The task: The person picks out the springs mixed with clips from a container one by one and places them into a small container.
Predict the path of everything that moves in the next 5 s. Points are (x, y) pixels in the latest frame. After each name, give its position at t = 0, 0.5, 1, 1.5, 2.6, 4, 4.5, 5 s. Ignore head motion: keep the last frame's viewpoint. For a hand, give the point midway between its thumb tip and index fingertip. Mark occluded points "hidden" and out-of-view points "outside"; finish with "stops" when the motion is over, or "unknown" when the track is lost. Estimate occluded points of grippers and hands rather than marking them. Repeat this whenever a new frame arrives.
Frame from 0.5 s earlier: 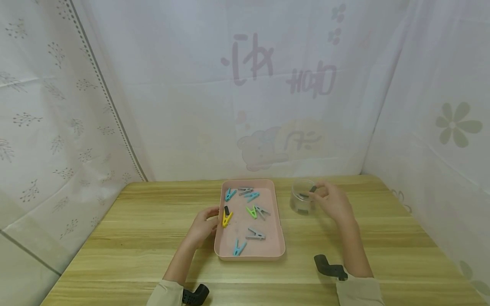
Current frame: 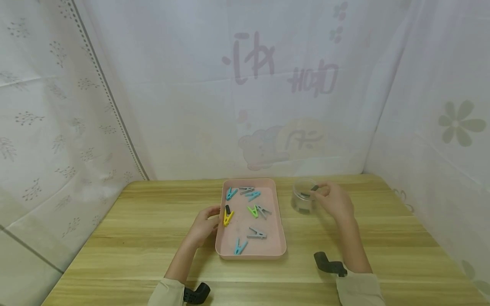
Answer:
small black spring: (315, 188) (311, 189) (305, 195) stops
right hand: (323, 189) (320, 190) (320, 189) (321, 187) (313, 184) (298, 184) (294, 184) (289, 184)

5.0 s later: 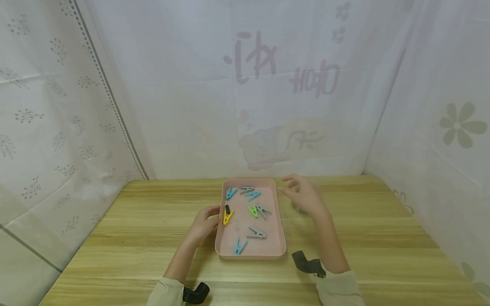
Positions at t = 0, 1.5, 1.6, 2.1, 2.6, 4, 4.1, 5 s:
right hand: (290, 184) (272, 186) (270, 186) (263, 187) (258, 189) (242, 201) (242, 202) (237, 208)

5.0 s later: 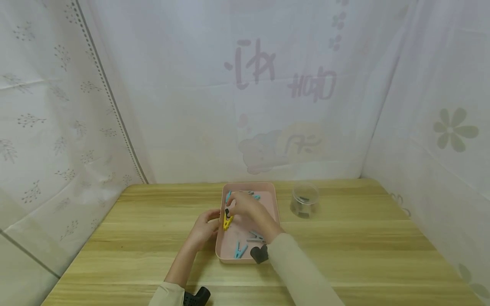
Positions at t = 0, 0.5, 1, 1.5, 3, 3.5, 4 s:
small black spring: (227, 213) (227, 212) (228, 211) (229, 210) (230, 203) (232, 202) (234, 201)

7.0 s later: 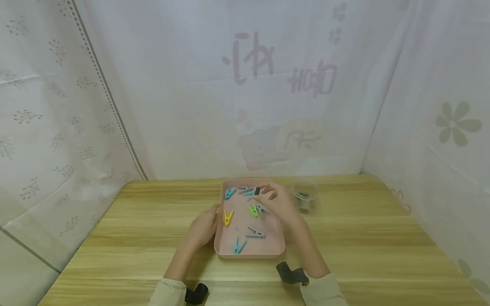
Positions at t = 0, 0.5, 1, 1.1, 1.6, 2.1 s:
small black spring: (257, 191) (263, 189) (270, 186) (271, 186) (278, 185) (284, 183)
right hand: (264, 193) (270, 190) (278, 188) (279, 188) (285, 186) (291, 184)

